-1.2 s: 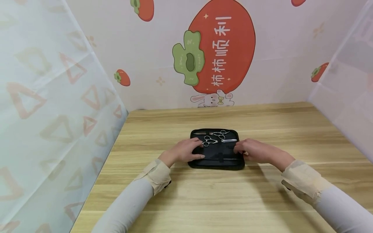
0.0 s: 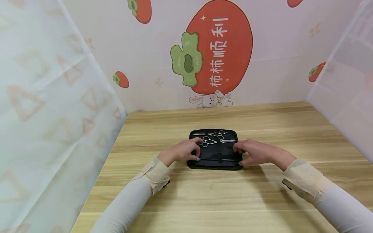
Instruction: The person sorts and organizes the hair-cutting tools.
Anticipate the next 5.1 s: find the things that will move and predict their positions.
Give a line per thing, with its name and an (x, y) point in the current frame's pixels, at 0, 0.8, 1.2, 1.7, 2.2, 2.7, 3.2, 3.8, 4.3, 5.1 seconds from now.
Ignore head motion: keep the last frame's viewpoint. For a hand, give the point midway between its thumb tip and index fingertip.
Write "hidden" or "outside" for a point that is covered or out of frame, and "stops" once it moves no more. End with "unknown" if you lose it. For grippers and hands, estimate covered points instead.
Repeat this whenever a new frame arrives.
black zippered tool case: (214, 150) (214, 150) (214, 150) (214, 150) (214, 149) (215, 149) (215, 150) (215, 155) (216, 159) (215, 159)
left hand: (196, 160) (197, 153) (188, 135) (189, 134) (186, 134) (187, 134) (187, 135) (189, 142) (189, 151) (189, 165)
right hand: (235, 159) (235, 159) (233, 141) (229, 132) (230, 129) (232, 130) (233, 135) (237, 145) (239, 155) (239, 172)

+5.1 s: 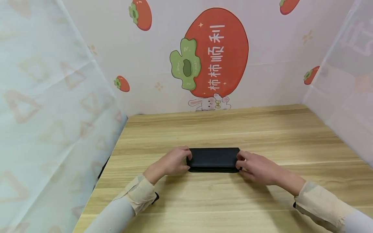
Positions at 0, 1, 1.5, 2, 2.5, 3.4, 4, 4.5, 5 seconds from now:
left hand: (188, 165) (205, 166) stops
right hand: (236, 172) (238, 151) (241, 154) (240, 154) (242, 157) (244, 171) (230, 177) (219, 177) (218, 176)

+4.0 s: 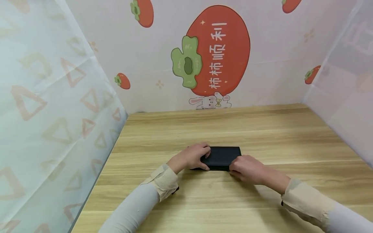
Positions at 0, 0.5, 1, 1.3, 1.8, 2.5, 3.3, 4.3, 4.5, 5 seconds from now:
left hand: (205, 165) (205, 164) (205, 164) (211, 166) (217, 176) unknown
right hand: (231, 175) (219, 175) (219, 175) (218, 176) (218, 174) (217, 159) stops

